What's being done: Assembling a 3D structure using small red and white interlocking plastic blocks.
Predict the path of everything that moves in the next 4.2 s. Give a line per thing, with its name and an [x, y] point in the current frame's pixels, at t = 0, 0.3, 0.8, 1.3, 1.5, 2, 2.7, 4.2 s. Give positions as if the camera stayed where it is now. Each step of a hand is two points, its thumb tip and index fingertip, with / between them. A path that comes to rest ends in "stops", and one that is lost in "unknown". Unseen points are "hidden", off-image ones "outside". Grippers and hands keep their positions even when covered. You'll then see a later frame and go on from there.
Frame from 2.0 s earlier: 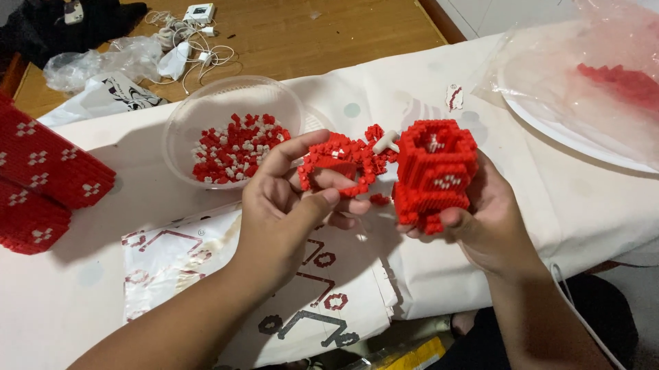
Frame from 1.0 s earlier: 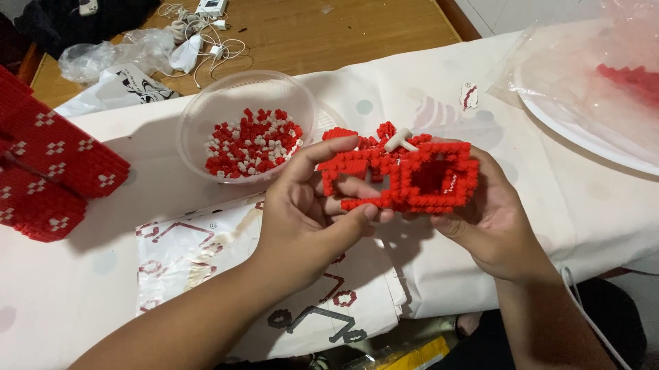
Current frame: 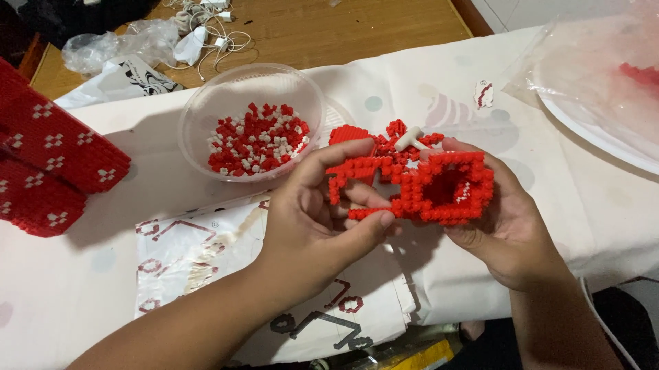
hollow red block model with white flower marks: [445, 188] [436, 196] [429, 198] stops
open ring of red blocks: [366, 187] [359, 193] [353, 193] stops
left hand: [392, 218]/[371, 146] [389, 215]/[377, 165] [372, 198]/[373, 167] [370, 197]/[372, 169] [366, 192]/[371, 169] [364, 189]/[370, 171] [356, 185]/[369, 170] [338, 198]/[370, 160]
right hand: [444, 225]/[448, 147] [435, 233]/[440, 158] [428, 233]/[433, 161] [425, 235]/[428, 159] stops

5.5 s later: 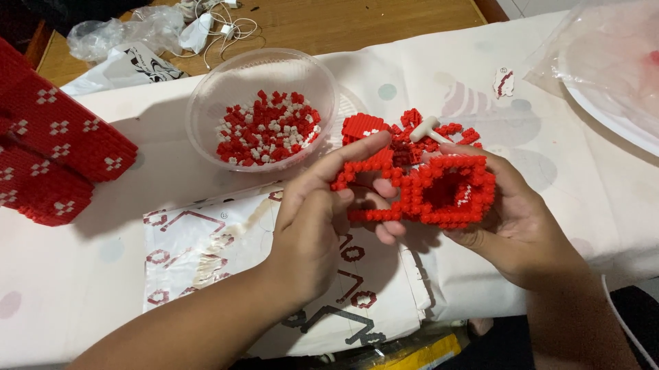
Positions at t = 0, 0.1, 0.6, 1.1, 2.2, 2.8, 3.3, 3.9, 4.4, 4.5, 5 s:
hollow red block model with white flower marks: [448, 190] [448, 190] [449, 189] [448, 188] [478, 182] [544, 130] [557, 142] stops
open ring of red blocks: [369, 189] [369, 189] [370, 187] [369, 186] [377, 184] [397, 215] [431, 235] [437, 225] [442, 224] [451, 222] [437, 225]
left hand: [347, 198]/[385, 140] [350, 203]/[383, 138] [352, 207]/[379, 134] [359, 199]/[367, 143] [363, 183]/[359, 160] [376, 204]/[372, 185] [420, 241]/[420, 218] [424, 224]/[423, 217] [426, 224]/[426, 221] [431, 236]/[429, 230] [424, 222]/[423, 226]
right hand: [446, 229]/[449, 153] [444, 229]/[450, 152] [449, 227]/[452, 151] [445, 229]/[449, 153] [460, 233]/[487, 145] [536, 148]/[588, 98] [432, 234]/[437, 215] [438, 220]/[437, 210] [439, 218]/[438, 207] [449, 202]/[443, 200] [445, 208]/[438, 197]

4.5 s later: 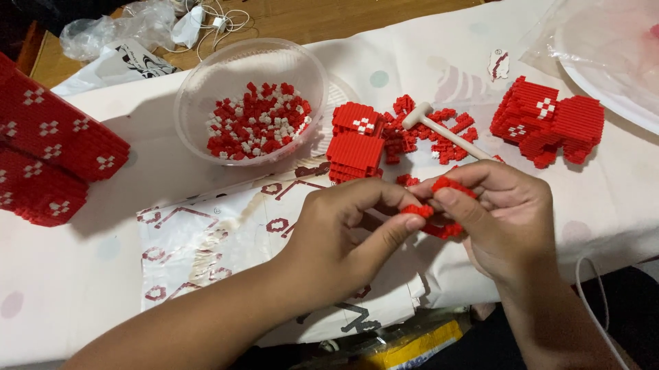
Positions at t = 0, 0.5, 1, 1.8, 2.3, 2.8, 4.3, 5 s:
open ring of red blocks: [441, 209] [428, 212] [429, 216] [433, 219] [432, 215] [441, 216] [444, 236] [444, 246]
left hand: [419, 223]/[417, 218] [413, 209]/[412, 213] [413, 209]/[420, 199] [409, 204]/[420, 200] [410, 209]/[418, 200] [421, 226]/[415, 212] [386, 214]/[421, 212] [422, 224]/[423, 229]
right hand: [440, 189]/[434, 187] [436, 195]/[430, 184] [436, 193]/[430, 186] [443, 193]/[436, 196] [444, 194]/[441, 198] [425, 210]/[416, 199] [440, 215]/[455, 208] [455, 232]/[458, 211]

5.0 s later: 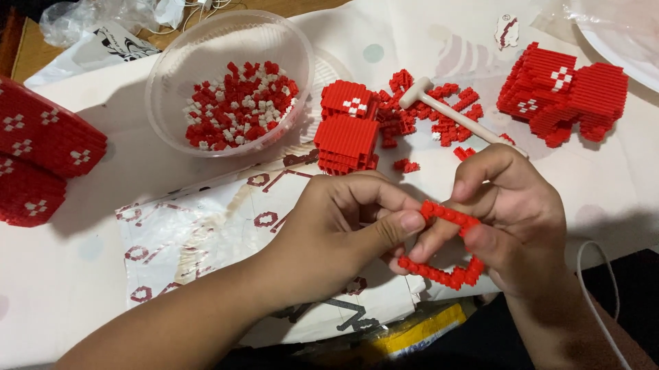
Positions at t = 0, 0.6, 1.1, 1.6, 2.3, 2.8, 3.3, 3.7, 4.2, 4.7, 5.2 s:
open ring of red blocks: [445, 245] [490, 209] [458, 182] [463, 177] stops
small red block cluster: hidden [403, 209] [422, 218] [428, 221] [433, 226] [429, 210] [441, 234] [450, 262] [404, 203] [397, 216] [399, 217]
left hand: [420, 220]/[422, 225] [410, 218]/[424, 205] [421, 256]/[414, 166] [421, 256]/[416, 168] [423, 262]/[421, 175] [418, 228]/[417, 203] [427, 248]/[431, 231] [442, 280]/[452, 266] [413, 212]/[417, 195] [397, 229]/[426, 202] [395, 229]/[419, 214]
right hand: [458, 227]/[461, 202] [496, 186]/[507, 160] [457, 162]/[454, 149] [459, 219]/[449, 206] [454, 229]/[442, 213] [432, 215]/[439, 195] [440, 223]/[453, 229] [488, 177]/[493, 181] [504, 150]/[501, 137] [484, 146]/[490, 114] [405, 122]/[391, 110]

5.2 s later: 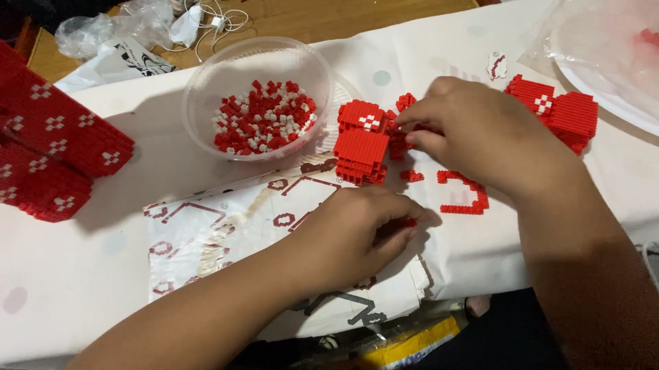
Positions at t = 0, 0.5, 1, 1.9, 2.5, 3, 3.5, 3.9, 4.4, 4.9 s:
small red block cluster: [408, 222] [444, 230] [456, 229] [419, 199] [420, 222] [420, 217] [415, 209] [413, 209] [416, 214] [419, 218]
single tiny red block: hidden hidden hidden [452, 205] [428, 217] [426, 215] [429, 212] [429, 211] [427, 214] [429, 217]
left hand: [405, 233]/[426, 220] [447, 237]/[465, 234] [458, 237]/[470, 230] [420, 218]/[423, 194] [424, 243]/[423, 218] [425, 237]/[427, 206] [420, 232]/[419, 201] [419, 232]/[416, 210] [419, 233]/[415, 217] [424, 235]/[422, 220]
right hand: [413, 137]/[399, 126] [376, 110]/[363, 109] [377, 116]/[368, 126] [453, 210]/[443, 201] [429, 227]/[434, 211] [428, 218]/[424, 202] [437, 214]/[433, 205] [436, 213]/[434, 204] [435, 216]/[434, 206] [434, 217]/[434, 211]

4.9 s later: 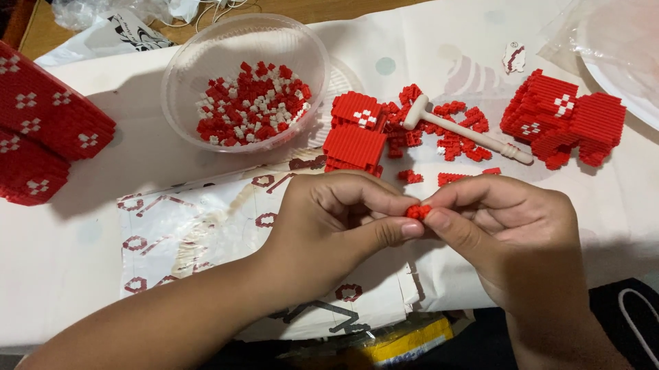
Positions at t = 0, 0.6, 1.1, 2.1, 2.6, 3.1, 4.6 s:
open ring of red blocks: [466, 178] [466, 178] [464, 198] [449, 233] [447, 232] [444, 229] [448, 205]
small red block cluster: [414, 212] [405, 191] [417, 204] [417, 210] [418, 213] [416, 210] [411, 193]
left hand: [418, 231]/[417, 215] [403, 205]/[405, 194] [413, 222]/[420, 189] [418, 223]/[424, 217] [418, 225]/[425, 224] [418, 223]/[423, 224] [407, 210]/[412, 197]
right hand: [430, 212]/[431, 206] [467, 186]/[477, 165] [455, 190]/[457, 162] [438, 210]/[434, 192] [434, 210]/[432, 193] [435, 206]/[431, 192] [512, 199]/[497, 147]

